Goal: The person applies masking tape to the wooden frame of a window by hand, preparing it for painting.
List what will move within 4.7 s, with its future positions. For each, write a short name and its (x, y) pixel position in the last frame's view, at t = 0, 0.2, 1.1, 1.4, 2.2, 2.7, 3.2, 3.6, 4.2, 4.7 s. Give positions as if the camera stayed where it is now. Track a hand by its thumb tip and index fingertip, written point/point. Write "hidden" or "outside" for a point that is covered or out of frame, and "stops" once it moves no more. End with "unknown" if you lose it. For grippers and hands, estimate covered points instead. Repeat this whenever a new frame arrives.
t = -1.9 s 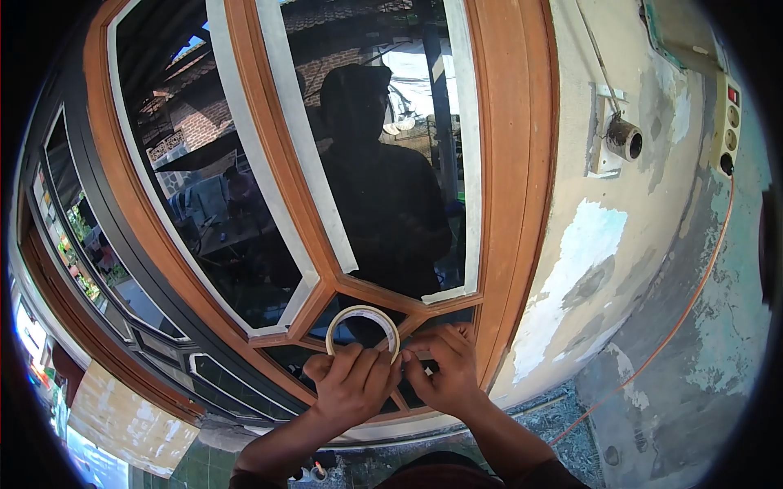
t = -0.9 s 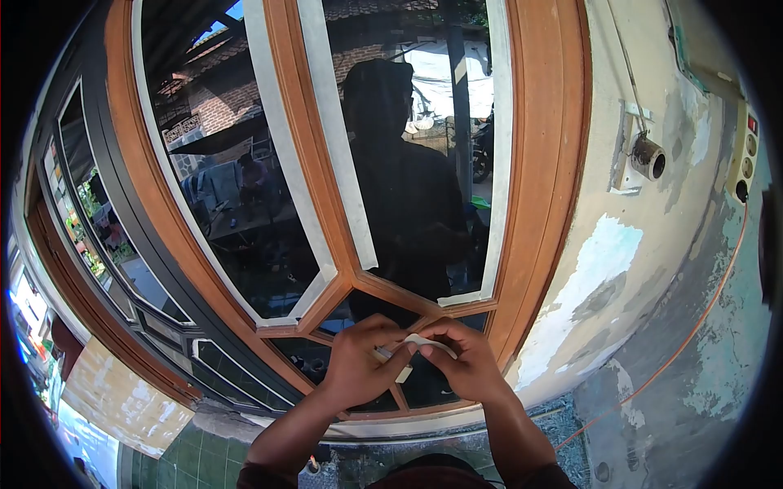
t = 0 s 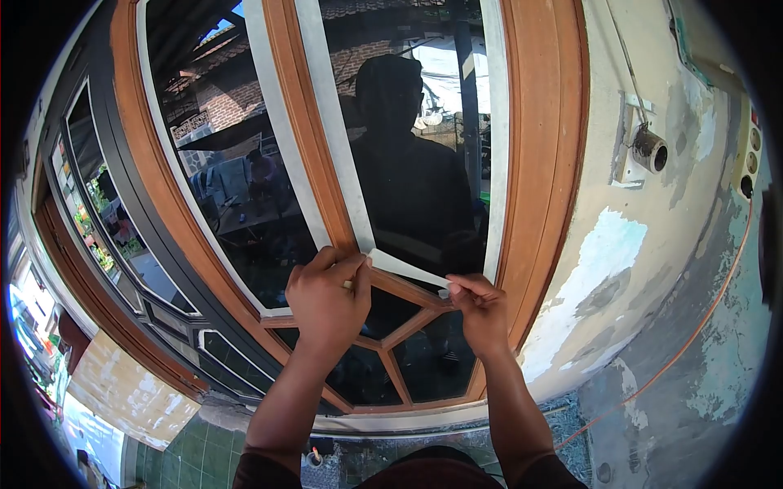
strip of masking tape: (407, 270) (407, 276) (392, 279) (408, 268) (405, 277) (412, 273) stops
right hand: (449, 286)/(447, 276) (444, 292)/(447, 281) (412, 307)/(419, 301) (445, 291)/(443, 280) (439, 299)/(446, 296) (452, 294)/(457, 294) (444, 297)/(451, 296) (443, 297)/(450, 294) (440, 297)/(450, 295) (459, 297)/(463, 295)

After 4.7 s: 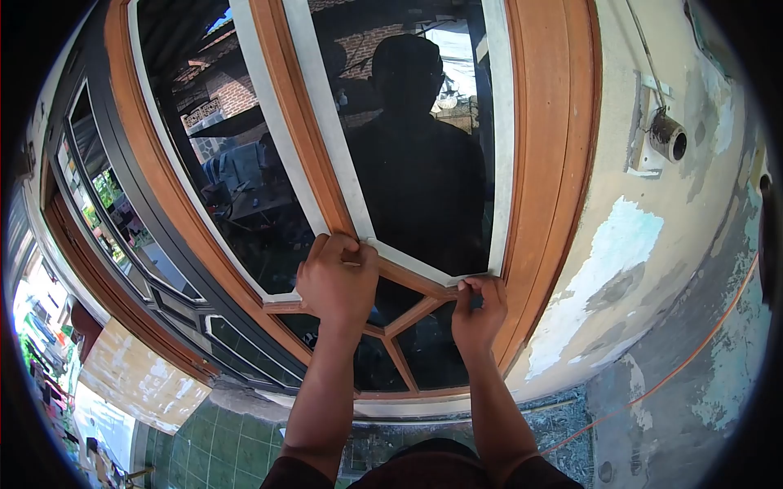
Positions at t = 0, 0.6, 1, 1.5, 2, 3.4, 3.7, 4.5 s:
roll of masking tape: hidden hidden hidden hidden hidden outside outside (280, 461)
strip of masking tape: (414, 265) (388, 253) (386, 253) (396, 257) (407, 262) stops
left hand: (359, 248)/(352, 248) (377, 368)/(366, 373) (366, 405)/(358, 406) (363, 401)/(361, 397) (357, 408)/(357, 401) outside outside (288, 469)/(280, 443)
right hand: (464, 286)/(467, 284) (391, 255)/(390, 260) (382, 250)/(380, 253) (368, 249)/(367, 247) (452, 290)/(452, 289) outside outside (293, 464)/(300, 453)

